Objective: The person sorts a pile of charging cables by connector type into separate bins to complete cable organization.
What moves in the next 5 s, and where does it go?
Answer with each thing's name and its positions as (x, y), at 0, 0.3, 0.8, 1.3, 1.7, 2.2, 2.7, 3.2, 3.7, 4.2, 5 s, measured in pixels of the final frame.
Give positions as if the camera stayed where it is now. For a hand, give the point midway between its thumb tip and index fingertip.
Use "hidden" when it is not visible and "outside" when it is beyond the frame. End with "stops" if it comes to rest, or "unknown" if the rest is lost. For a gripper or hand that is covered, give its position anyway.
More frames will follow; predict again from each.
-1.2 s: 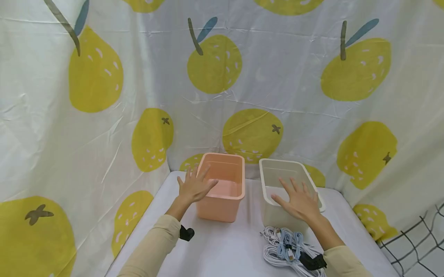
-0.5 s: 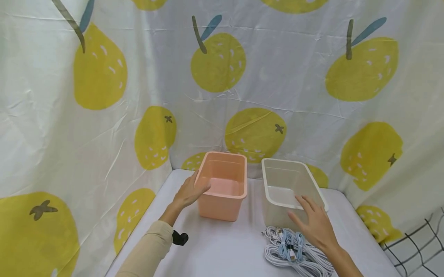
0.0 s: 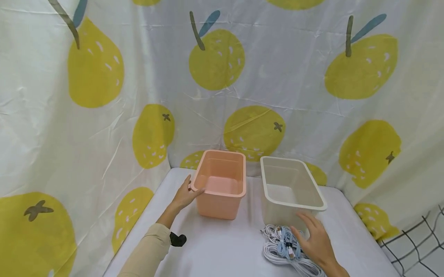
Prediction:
light blue coiled charging cable: (298, 245) (298, 245) (298, 245) (298, 237) (297, 235) (297, 233) (293, 227) (280, 207) (274, 195) (265, 185) (251, 171)
right hand: (299, 222) (298, 231) (304, 237) (307, 240) (307, 237) (304, 235) (299, 227) (286, 209) (280, 197) (272, 188) (257, 174)

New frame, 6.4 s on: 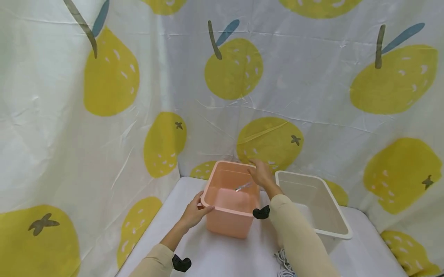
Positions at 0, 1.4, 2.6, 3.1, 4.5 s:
right hand: (253, 164) (265, 179) (279, 197) (283, 201) (301, 230)

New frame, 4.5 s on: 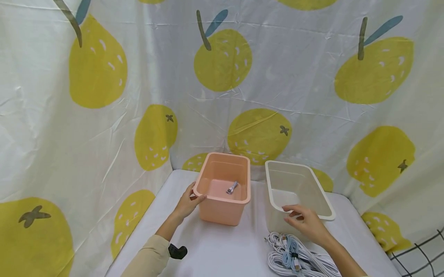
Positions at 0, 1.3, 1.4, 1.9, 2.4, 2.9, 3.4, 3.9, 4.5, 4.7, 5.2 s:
light blue cable with black strap: (294, 255) (294, 255) (294, 255) (294, 255) (296, 256) (298, 251) (293, 242) (290, 228) (281, 207) (277, 199) (263, 184)
right hand: (289, 215) (300, 245) (301, 246) (298, 247) (300, 245) (302, 240) (298, 233) (292, 217) (283, 196) (279, 188) (266, 174)

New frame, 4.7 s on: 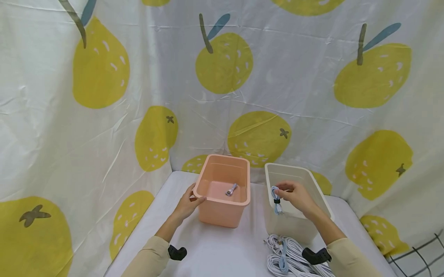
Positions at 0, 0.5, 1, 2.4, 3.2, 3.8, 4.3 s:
light blue cable with black strap: (277, 201) (263, 186) (245, 172) (226, 186) stops
right hand: (279, 190) (266, 176) (249, 162) (246, 160) (257, 169) (266, 175) (270, 184)

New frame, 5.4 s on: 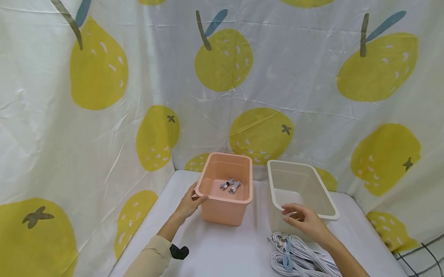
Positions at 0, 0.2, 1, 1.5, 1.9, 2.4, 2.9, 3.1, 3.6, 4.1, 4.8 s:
light blue coiled charging cable: (287, 256) (287, 256) (287, 256) (288, 253) (289, 247) (290, 243) (289, 237) (288, 233) (287, 216) (283, 201) (270, 188)
right hand: (288, 214) (290, 220) (294, 242) (290, 250) (294, 251) (293, 245) (292, 239) (291, 236) (289, 219) (286, 204) (273, 191)

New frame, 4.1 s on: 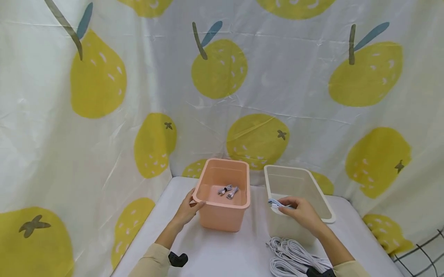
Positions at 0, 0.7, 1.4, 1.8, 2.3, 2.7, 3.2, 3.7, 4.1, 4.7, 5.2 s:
light blue coiled charging cable: (280, 205) (267, 192) (252, 177) (243, 174) (238, 162) (233, 190) stops
left hand: (204, 196) (204, 195) (204, 195) (204, 196) (204, 195) (203, 196) (203, 195) (203, 195) (204, 191) (223, 179) (243, 181)
right hand: (283, 208) (270, 195) (255, 180) (247, 176) (242, 163) (245, 162) (244, 164) (245, 165) (251, 166) (261, 170) (273, 177)

